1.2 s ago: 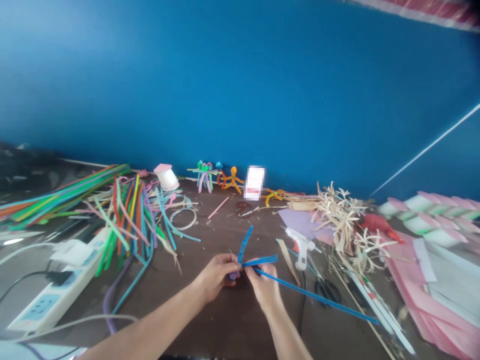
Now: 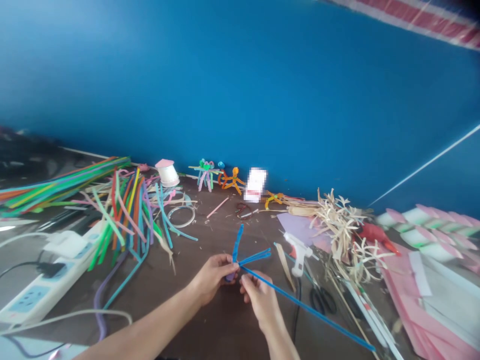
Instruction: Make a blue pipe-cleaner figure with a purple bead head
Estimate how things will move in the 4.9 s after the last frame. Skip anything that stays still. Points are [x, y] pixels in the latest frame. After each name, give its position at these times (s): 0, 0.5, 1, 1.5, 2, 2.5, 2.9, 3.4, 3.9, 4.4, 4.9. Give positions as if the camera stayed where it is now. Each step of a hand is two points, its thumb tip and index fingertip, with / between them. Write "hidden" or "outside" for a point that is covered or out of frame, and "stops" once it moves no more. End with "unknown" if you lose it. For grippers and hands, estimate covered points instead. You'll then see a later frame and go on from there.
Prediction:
blue pipe-cleaner figure with purple head: [239, 263] [239, 267] [243, 272] [241, 273] [240, 271] [240, 273] [241, 271] [239, 269] [238, 273] [239, 280] [240, 284]
left hand: [240, 265]/[235, 268] [241, 267]/[236, 272] [242, 279]/[240, 283] [244, 275]/[236, 279] [240, 276]/[236, 282] [239, 279]/[236, 285] [239, 277]/[236, 281] [239, 276]/[234, 277] [239, 281]/[236, 283] [240, 288]/[238, 288] [241, 292]/[238, 288]
right hand: [242, 275]/[241, 282] [245, 280]/[240, 276] [247, 275]/[245, 281] [247, 281]/[243, 280] [246, 277]/[245, 282] [246, 282]/[244, 281] [244, 277]/[245, 278] [243, 273]/[247, 271] [245, 275]/[238, 272] [249, 280]/[239, 278] [243, 279]/[239, 279]

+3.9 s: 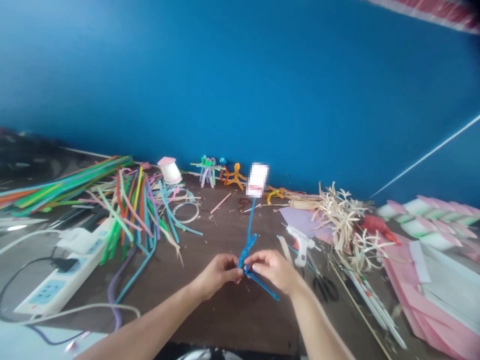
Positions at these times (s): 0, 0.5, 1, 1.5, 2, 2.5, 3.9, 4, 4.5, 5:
blue pipe-cleaner figure with purple head: [244, 264] [245, 270] [247, 273] [242, 241] [240, 243] [239, 243] [241, 247] stops
left hand: [246, 272]/[243, 273] [247, 277]/[245, 277] [248, 280]/[245, 277] [244, 244]/[240, 246] [239, 246]/[236, 248] [240, 246]/[240, 247] [242, 249]/[240, 252] [242, 249]/[240, 252] [241, 252]/[239, 257] [245, 251]/[241, 255]
right hand: [251, 265]/[244, 263] [255, 270]/[246, 269] [250, 268]/[246, 269] [252, 246]/[241, 244] [251, 257]/[240, 250] [250, 258]/[242, 251] [248, 256]/[240, 264] [249, 259]/[241, 265] [251, 261]/[245, 268] [252, 261]/[246, 272]

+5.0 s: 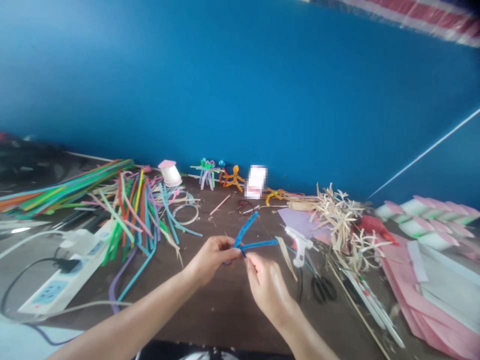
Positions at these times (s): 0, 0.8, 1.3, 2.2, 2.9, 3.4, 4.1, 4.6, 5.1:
blue pipe-cleaner figure with purple head: [240, 247] [240, 256] [239, 251] [238, 248] [236, 249] [236, 248] [237, 258] [235, 251] [239, 259]
left hand: [243, 251]/[239, 254] [239, 261]/[237, 265] [242, 255]/[236, 259] [236, 253]/[236, 255] [241, 252]/[237, 253] [238, 249]/[239, 249] [240, 260]/[236, 261] [239, 254]/[237, 256] [239, 266]/[236, 268]
right hand: [250, 260]/[244, 271] [254, 257]/[249, 261] [242, 257]/[241, 268] [251, 257]/[243, 259] [247, 256]/[247, 268] [249, 266]/[243, 269] [253, 265]/[243, 269] [248, 272]/[241, 273] [252, 262]/[246, 265]

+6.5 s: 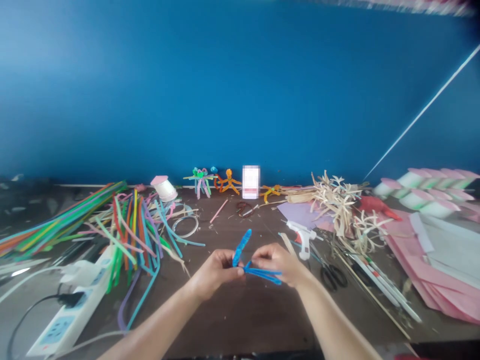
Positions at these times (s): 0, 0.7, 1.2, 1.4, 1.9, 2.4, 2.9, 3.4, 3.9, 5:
blue pipe-cleaner figure with purple head: [241, 266] [239, 254] [238, 255] [239, 257] [238, 256] [242, 264] [236, 251] [239, 257] [238, 256] [235, 251]
left hand: [246, 270]/[243, 270] [241, 257]/[239, 259] [245, 256]/[243, 258] [246, 258]/[245, 260] [246, 258]/[245, 260] [246, 273]/[246, 276] [242, 254]/[241, 258] [242, 262]/[242, 265] [244, 259]/[241, 261] [240, 252]/[239, 258]
right hand: [251, 261]/[252, 270] [253, 270]/[252, 279] [257, 268]/[254, 278] [256, 270]/[252, 279] [255, 271]/[251, 280] [255, 263]/[251, 267] [251, 265]/[246, 271] [255, 265]/[250, 270] [253, 260]/[251, 272] [253, 269]/[250, 281]

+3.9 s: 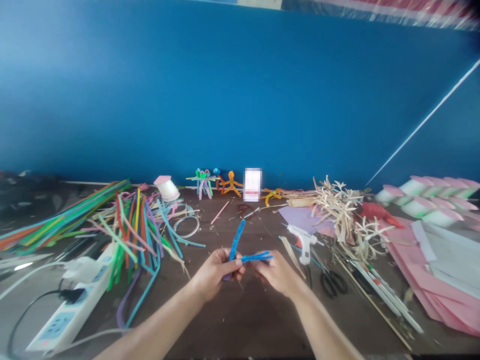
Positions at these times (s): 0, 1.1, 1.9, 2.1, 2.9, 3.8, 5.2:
blue pipe-cleaner figure with purple head: [238, 258] [235, 253] [239, 259] [239, 260] [240, 262] [246, 281] [237, 250]
left hand: [244, 261]/[241, 263] [241, 255]/[239, 260] [243, 258]/[242, 265] [244, 259]/[242, 268] [244, 265]/[243, 267] [237, 284]/[251, 280] [241, 250]/[240, 255]
right hand: [253, 262]/[251, 274] [253, 272]/[250, 284] [252, 268]/[244, 263] [252, 267]/[244, 262] [254, 263]/[252, 266] [248, 273]/[254, 279] [249, 253]/[248, 265]

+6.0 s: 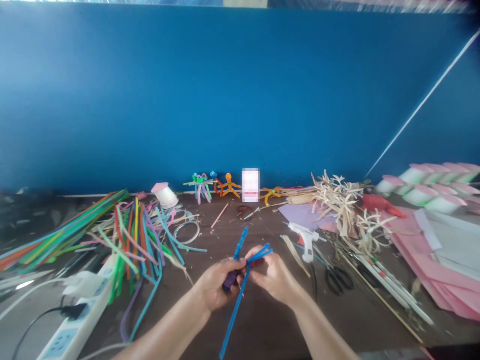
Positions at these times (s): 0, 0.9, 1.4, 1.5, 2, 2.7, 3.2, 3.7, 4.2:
right hand: [250, 272]/[246, 263] [250, 255]/[256, 266] [249, 256]/[253, 265] [251, 256]/[251, 261] [253, 257]/[256, 264] [258, 262]/[257, 268] [260, 262]/[253, 262] [257, 265]/[243, 258] [256, 279]/[246, 274]

